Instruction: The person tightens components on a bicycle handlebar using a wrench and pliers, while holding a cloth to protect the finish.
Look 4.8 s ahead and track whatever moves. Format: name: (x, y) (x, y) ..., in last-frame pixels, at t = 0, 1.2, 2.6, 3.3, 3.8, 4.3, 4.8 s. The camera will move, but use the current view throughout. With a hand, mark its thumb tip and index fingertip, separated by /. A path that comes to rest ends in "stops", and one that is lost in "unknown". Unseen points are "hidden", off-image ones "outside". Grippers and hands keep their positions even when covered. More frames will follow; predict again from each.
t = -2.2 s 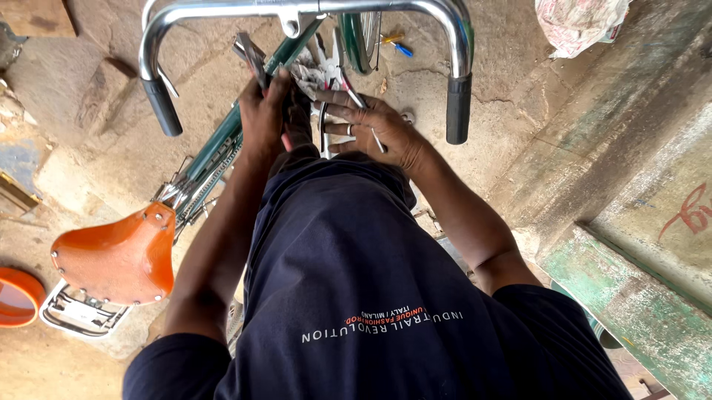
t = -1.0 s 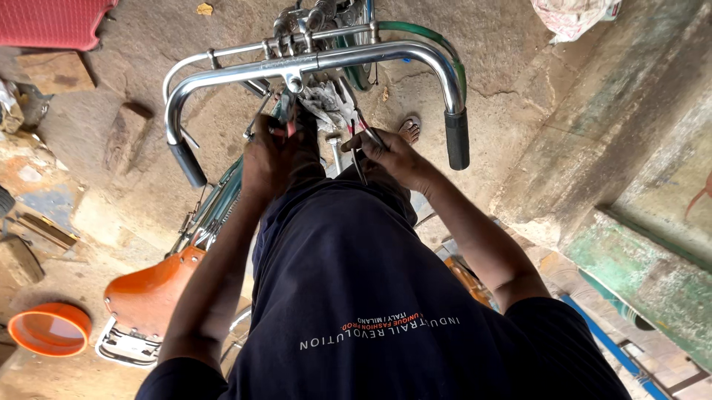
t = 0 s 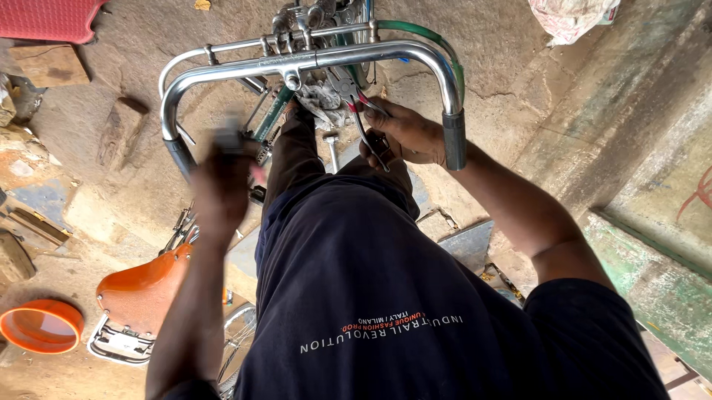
red-handled pliers: (236, 150) (140, 124) (547, 35) (533, 32) (541, 21) (528, 42) (388, 89)
combination pliers with red and black grips: (355, 102) (353, 99) (579, 55) outside outside hidden hidden
long tongue-and-groove pliers: hidden hidden hidden hidden hidden outside (669, 40)
left hand: (222, 147)/(237, 129) (152, 118)/(131, 97) (599, 1)/(594, 13) outside outside (554, 20)/(535, 10) (403, 84)/(393, 97)
right hand: (371, 108)/(355, 113) (355, 115)/(360, 143) (619, 31)/(605, 30) outside unknown

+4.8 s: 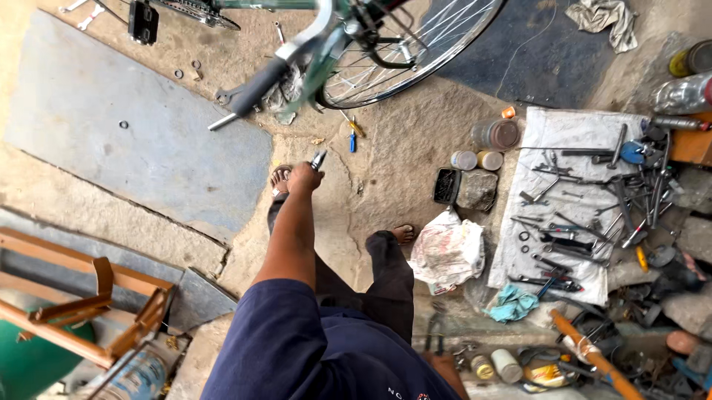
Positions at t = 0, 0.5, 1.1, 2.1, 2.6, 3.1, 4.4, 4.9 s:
red-handled pliers: (317, 162) (313, 122) (313, 80) stops
long tongue-and-groove pliers: (435, 337) (395, 315) (345, 235) (262, 197) (259, 181) (275, 198) (312, 219) (359, 206)
left hand: (326, 174)/(312, 171) (308, 123)/(292, 128) (346, 219)/(346, 230) (259, 180)/(266, 190) (255, 168)/(254, 179) (293, 198)/(285, 201) (326, 218)/(312, 216) (371, 216)/(362, 211)
right hand: (418, 345)/(421, 352) (376, 333)/(383, 343) (340, 283)/(345, 273) (236, 255)/(248, 247) (256, 245)/(261, 224) (310, 203)/(293, 192) (405, 386)/outside (327, 210)/(348, 208)

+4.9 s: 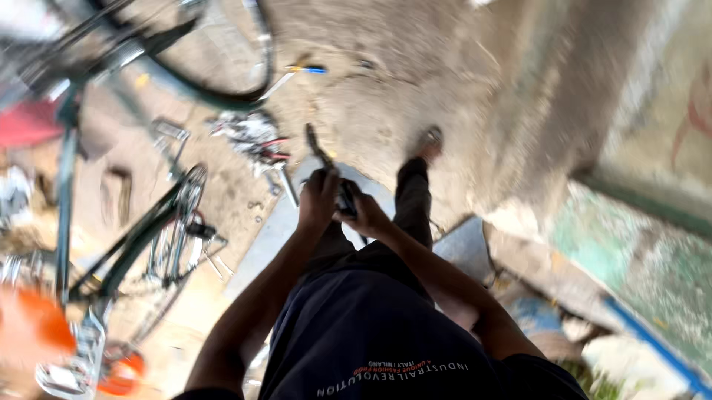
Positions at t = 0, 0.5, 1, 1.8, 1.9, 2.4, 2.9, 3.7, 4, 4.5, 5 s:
long tongue-and-groove pliers: (332, 178) (225, 232) (183, 209) (128, 192) (125, 192) (115, 194) (106, 194) (118, 190) (107, 190) (100, 192) (111, 185)
green bicycle with chrome handlebar: (69, 156) (69, 156) (69, 156) (69, 156) (69, 156) (69, 156) (69, 156) (69, 156) (69, 156) (94, 168) (96, 169)
left hand: (334, 172)/(335, 176) (194, 218)/(208, 206) (153, 205)/(171, 206) (102, 170)/(131, 163) (101, 170)/(131, 161) (95, 167)/(125, 164) (85, 165)/(118, 161) (99, 159)/(124, 161) (90, 155)/(114, 157) (3, 196)/outside (36, 199)/(35, 191)
right hand: (334, 213)/(341, 183) (223, 253)/(228, 251) (211, 235)/(209, 230) (127, 239)/(128, 220) (124, 239)/(125, 223) (121, 237)/(124, 230) (97, 239)/(89, 223) (95, 220)/(100, 223) (86, 231)/(94, 210) (88, 231)/(96, 204) (103, 217)/(96, 216)

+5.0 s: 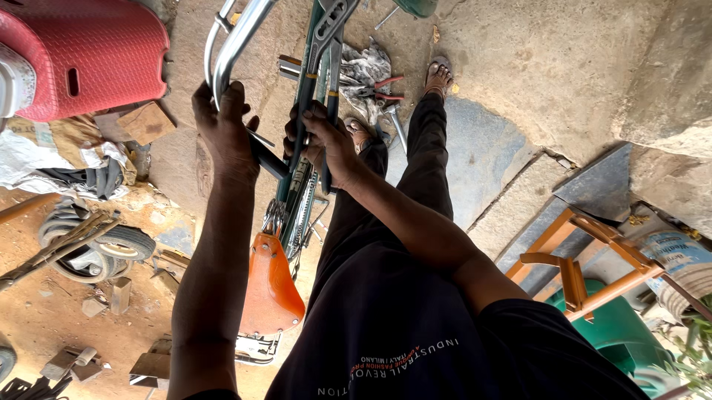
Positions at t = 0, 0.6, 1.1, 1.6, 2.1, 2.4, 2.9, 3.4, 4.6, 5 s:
long tongue-and-groove pliers: (319, 78) (322, 73) (328, 70) (316, 69) (359, 96) (356, 99) (365, 105) (349, 101) (345, 94) (343, 90)
green bicycle with chrome handlebar: (308, 53) (301, 50) (300, 47) (300, 41) (315, 65) stops
left hand: (237, 88)/(220, 83) (244, 94)/(233, 94) (244, 88)/(227, 91) (240, 92)/(227, 90) (285, 103)/(256, 82) (340, 85)/(352, 96) (343, 89)/(348, 96) (329, 73)/(345, 77) (326, 65)/(342, 80) (328, 64)/(337, 68)
right hand: (308, 117)/(294, 117) (314, 112)/(301, 112) (332, 99)/(307, 115) (302, 94)/(305, 127) (354, 135)/(345, 124) (353, 157)/(343, 140) (392, 166)/(377, 144) (349, 160)/(337, 134) (347, 160)/(320, 140) (342, 156)/(321, 143)

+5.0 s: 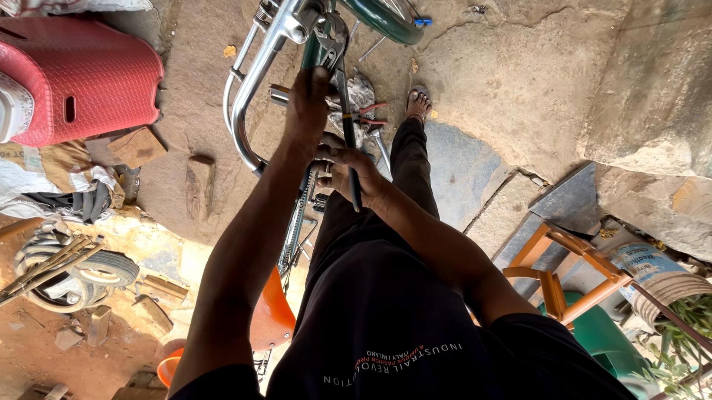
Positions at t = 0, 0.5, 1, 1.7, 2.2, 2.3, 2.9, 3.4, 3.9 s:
long tongue-and-groove pliers: (336, 93) (341, 85) (341, 77) (344, 77) (338, 73) (338, 73) (330, 71) (355, 77) (366, 88)
left hand: (322, 67)/(330, 73) (361, 97)/(325, 72) (360, 86)/(326, 64) (362, 81)/(325, 60) (360, 89)/(322, 81) (360, 88)/(322, 82) (352, 83)/(312, 75) (385, 77)/(323, 83) (372, 77)/(356, 87)
right hand: (334, 156)/(313, 144) (345, 152)/(313, 150) (343, 146)/(327, 145) (354, 153)/(324, 151) (345, 141)/(320, 141) (345, 137)/(321, 143) (331, 137)/(316, 147) (373, 150)/(344, 129) (387, 153)/(362, 126)

